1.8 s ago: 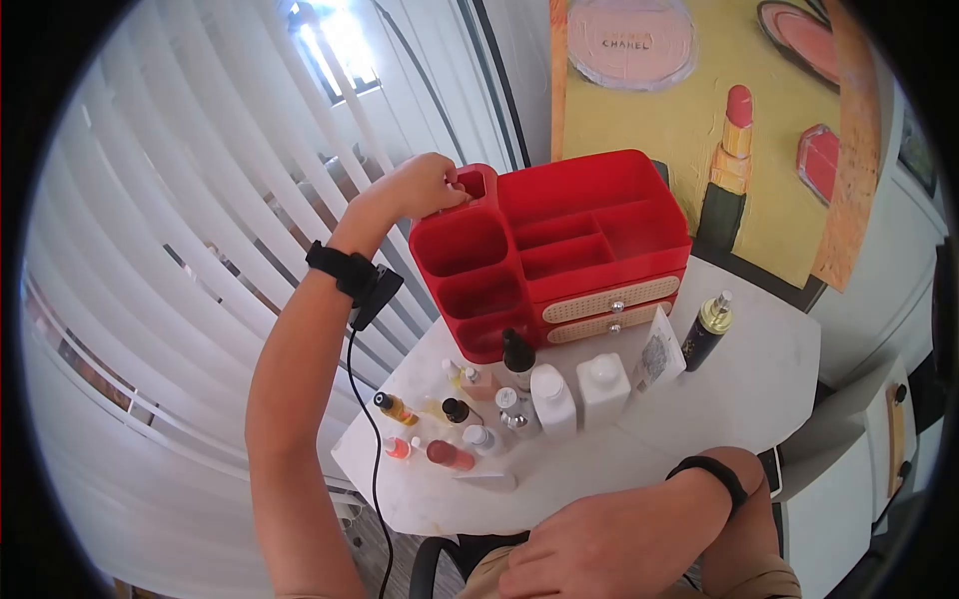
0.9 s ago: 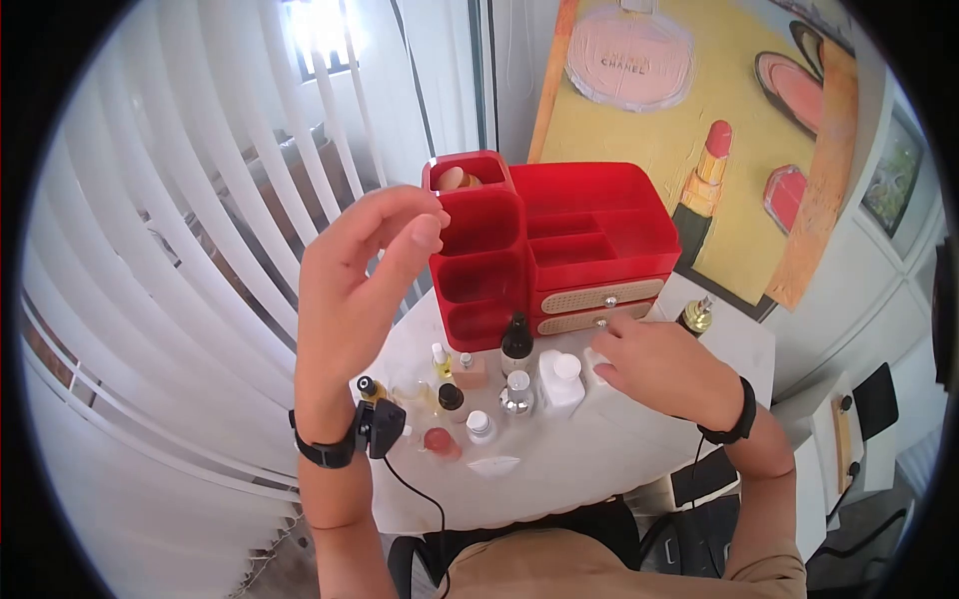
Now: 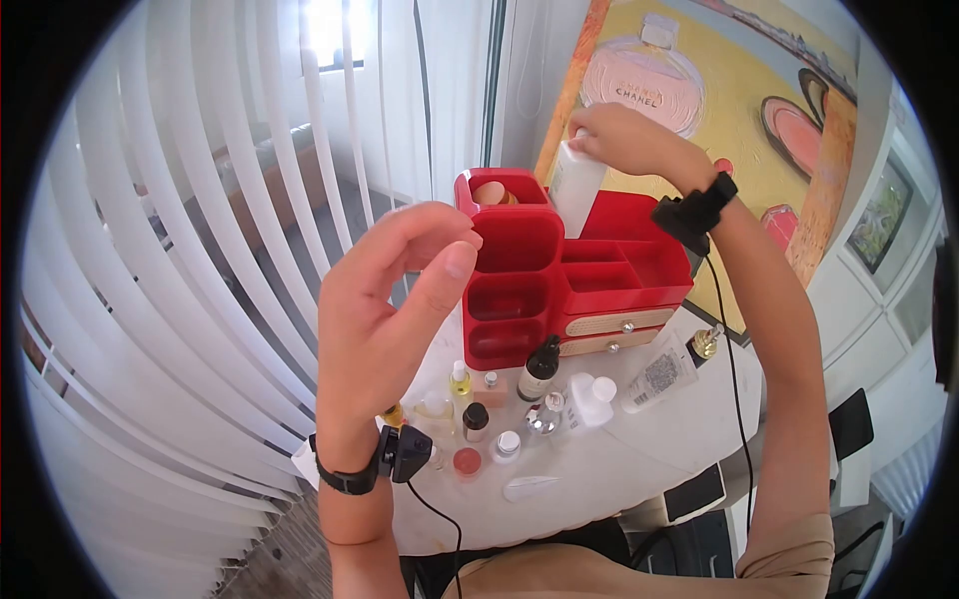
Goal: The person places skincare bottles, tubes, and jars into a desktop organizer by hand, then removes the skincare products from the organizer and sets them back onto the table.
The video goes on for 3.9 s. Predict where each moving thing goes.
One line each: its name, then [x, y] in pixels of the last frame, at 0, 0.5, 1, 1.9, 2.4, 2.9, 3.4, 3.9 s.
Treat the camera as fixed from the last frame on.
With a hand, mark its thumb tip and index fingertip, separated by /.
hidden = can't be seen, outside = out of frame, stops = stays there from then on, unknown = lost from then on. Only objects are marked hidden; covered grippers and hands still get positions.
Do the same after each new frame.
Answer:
slim white bottle: [589, 401] [589, 401] [589, 401] [583, 401] [648, 236] [603, 199] stops
large white tube: [658, 373] [658, 373] [658, 373] [658, 373] [658, 373] [658, 373] [662, 374] [696, 267]
left hand: [460, 244]/[466, 224] [448, 230]/[456, 215] [446, 233]/[458, 225] [479, 238]/[483, 231] [483, 242]/[488, 232] [477, 244]/[481, 235] [526, 268]/[521, 256] [535, 276]/[530, 262]
right hand: [576, 138]/[582, 137] [511, 167]/[508, 147] [494, 197]/[513, 184] [598, 419]/[598, 389] [675, 180]/[671, 174] [599, 159]/[604, 157] [675, 333]/[675, 299] [721, 239]/[706, 209]

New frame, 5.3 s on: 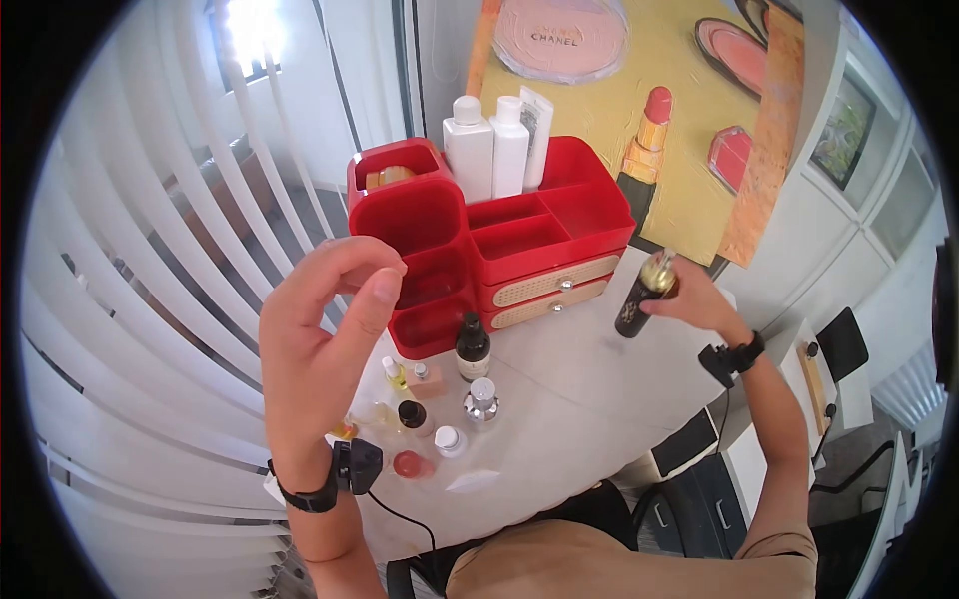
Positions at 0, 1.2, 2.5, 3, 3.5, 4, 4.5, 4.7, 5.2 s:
black bottle with gold pump: [646, 295] [559, 130] stops
shiny silver bottle: [481, 401] [481, 401] [481, 401] [499, 366] [570, 167] stops
clear bottle of pale yellow liquid: [384, 416] [384, 416] [384, 416] [384, 416] [382, 414] [381, 411] [380, 409] [365, 372] [545, 302]
left hand: [387, 276]/[387, 262] [384, 269]/[391, 262] [375, 265]/[383, 256] [384, 267]/[389, 257] [482, 367]/[474, 340] [397, 416]/[394, 394] [369, 414]/[364, 394] [348, 382]/[347, 367] [550, 307]/[576, 275]
right hand: [647, 303]/[647, 265] [507, 329]/[490, 289] [570, 196]/[565, 162] [508, 373]/[495, 354] [560, 163]/[572, 166] [560, 343]/[546, 311] [453, 411]/[434, 386] [469, 391]/[450, 366] [525, 332]/[517, 271]

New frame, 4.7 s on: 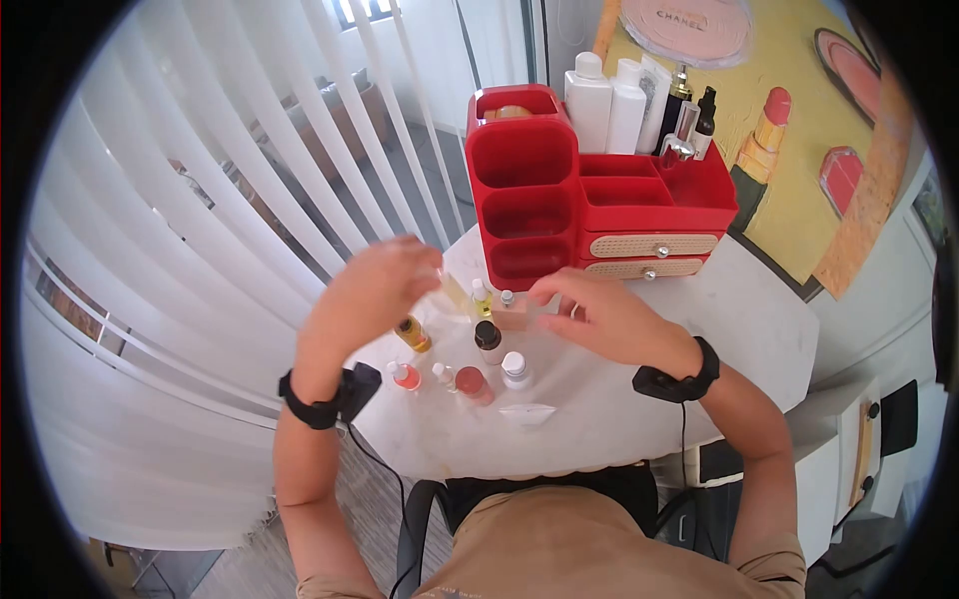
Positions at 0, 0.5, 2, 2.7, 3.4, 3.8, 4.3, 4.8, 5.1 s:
clear bottle of pale yellow liquid: [454, 289] [649, 254] [703, 166] stops
pink square perfume bottle: [509, 313] [509, 313] [509, 313] [514, 314] [716, 178] [711, 180] [719, 185] stops
white-labelled bottle with black cap: [489, 341] [489, 341] [490, 343] [484, 339] [541, 252] [659, 173] [678, 185] [684, 186] [683, 177]
left hand: [436, 289]/[439, 276] [640, 240]/[668, 214] [490, 336]/[503, 313] [473, 335]/[481, 323] [527, 239]/[532, 226] [650, 146]/[657, 139] [679, 158]/[692, 160] [692, 150]/[708, 145] [584, 183]/[590, 166]
right hand: [548, 324]/[536, 296] [614, 270]/[617, 213] [720, 180]/[721, 141] [515, 319]/[512, 295] [713, 150]/[721, 138] [708, 184]/[713, 145] [726, 212]/[729, 176] [555, 427]/[541, 379] [541, 435]/[531, 408]

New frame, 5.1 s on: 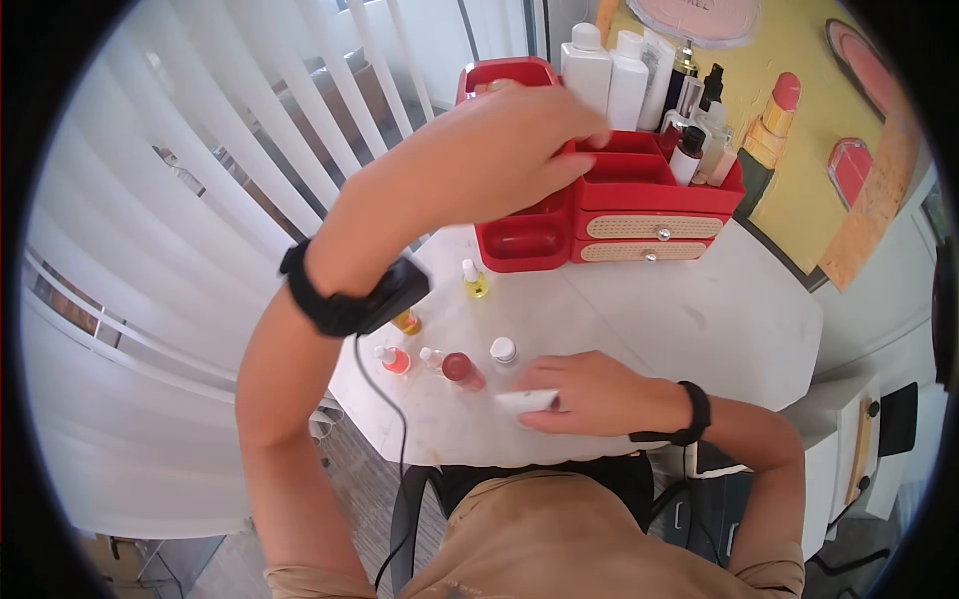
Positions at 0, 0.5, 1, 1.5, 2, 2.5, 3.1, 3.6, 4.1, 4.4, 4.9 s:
small white tube: [527, 401] [757, 137] [722, 139] stops
amber bottle with black cap: [406, 320] [405, 313] [417, 262] [714, 224] [742, 167] stops
small white bottle with silver collar: [503, 353] [503, 353] [503, 353] [503, 353] [509, 359] [538, 324] [584, 299] [588, 116] stops
coral pink bottle: [462, 371] [462, 371] [462, 371] [462, 371] [462, 371] [462, 371] [462, 371] [462, 371] [462, 371] [457, 368] [581, 199]
clear dropper bottle: [432, 359] [432, 359] [432, 359] [432, 359] [432, 359] [432, 359] [432, 359] [432, 359] [432, 359] [437, 351] [484, 230]
left hand: [575, 158]/[583, 139] [400, 323]/[404, 298] [408, 267]/[402, 249] [622, 282]/[635, 228] [497, 382]/[512, 349] [518, 339]/[539, 303] [558, 324]/[578, 271] [437, 290]/[440, 270] [424, 368]/[432, 336] [431, 352]/[441, 343] [466, 221]/[470, 207]
right hand: [529, 425]/[520, 396] [752, 137]/[752, 149] [746, 163]/[747, 144] [691, 258]/[700, 204] [729, 178]/[737, 153] [666, 273]/[666, 220] [583, 328]/[579, 288] [584, 120]/[587, 97] [510, 316]/[490, 268] [464, 388]/[456, 366] [603, 172]/[604, 138]

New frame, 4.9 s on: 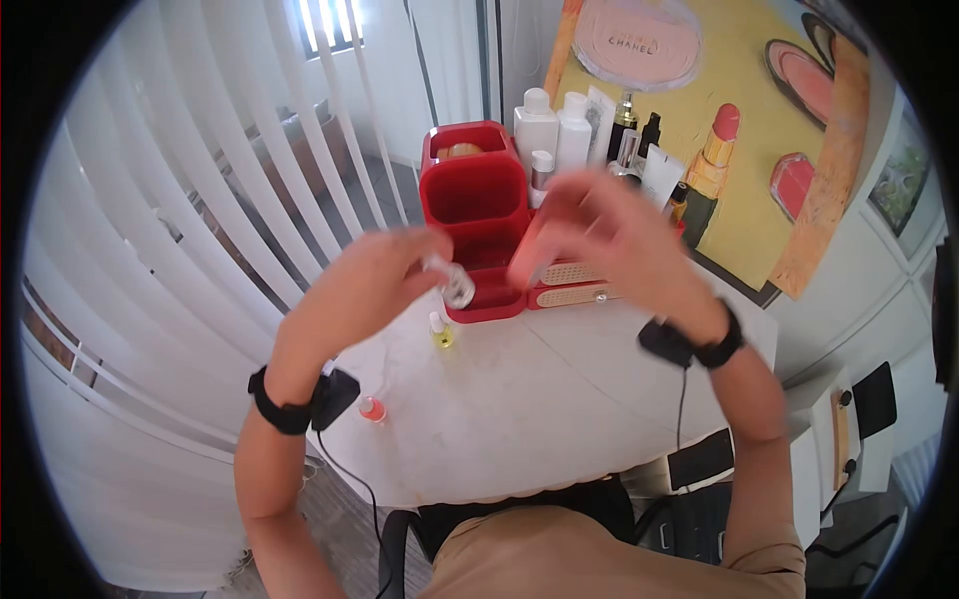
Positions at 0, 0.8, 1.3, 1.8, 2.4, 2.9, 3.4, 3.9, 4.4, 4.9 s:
coral pink bottle: [535, 252] [567, 184] [568, 176] stops
clear dropper bottle: [453, 283] [545, 221] stops
yellow dropper bottle: [441, 331] [441, 331] [441, 329] [517, 290] [587, 187] stops
pink dropper bottle: [372, 409] [372, 409] [372, 409] [422, 368] [572, 217] stops
left hand: [436, 275]/[439, 263] [546, 208]/[552, 203] [381, 368]/[377, 351] [409, 362]/[410, 357] [567, 207]/[573, 203] [538, 188]/[553, 181] [458, 145]/[465, 133] [486, 145]/[443, 153] [486, 150]/[451, 157] [498, 148]/[456, 157]
right hand: [552, 228]/[553, 198] [570, 162]/[572, 141] [450, 325]/[442, 309] [515, 277]/[515, 266] [592, 171]/[590, 162] [601, 161]/[584, 153] [649, 462]/[620, 447] [625, 512]/[606, 498] [626, 509]/[597, 504] [625, 514]/[596, 510]

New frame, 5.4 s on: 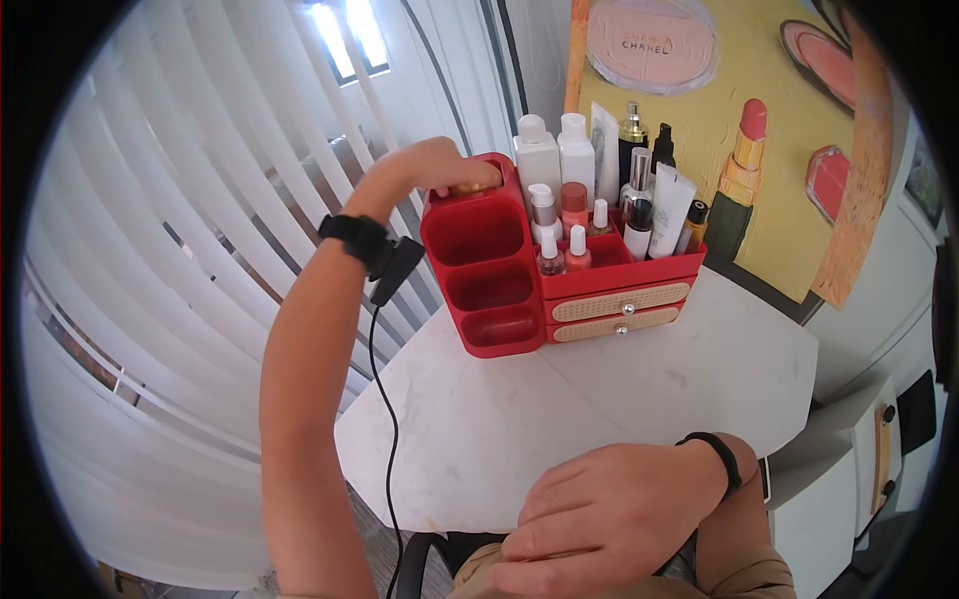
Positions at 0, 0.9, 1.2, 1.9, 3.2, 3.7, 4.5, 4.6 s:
clear dropper bottle: [550, 255] [550, 255] [550, 255] [550, 255] [550, 255] [564, 262] [434, 405] [434, 395]
pink dropper bottle: [577, 252] [577, 252] [577, 252] [577, 252] [577, 252] [586, 250] [452, 385] [448, 370]
round golden jar: [468, 187] [410, 344] [431, 372] [459, 414] [407, 363] [407, 363] [407, 363] hidden
left hand: [495, 174]/[454, 193] [401, 338]/[409, 321] [401, 371]/[434, 337] [401, 403]/[458, 364] [465, 289]/[466, 262] [587, 244]/[581, 237] [449, 382]/[448, 375] [445, 369]/[442, 364]
right hand: [544, 577]/[512, 565] [504, 567]/[475, 559] [476, 446]/[443, 401] [475, 440]/[436, 377] [552, 580]/[501, 568] [556, 569]/[540, 553] [510, 446]/[478, 410] [508, 444]/[477, 406]

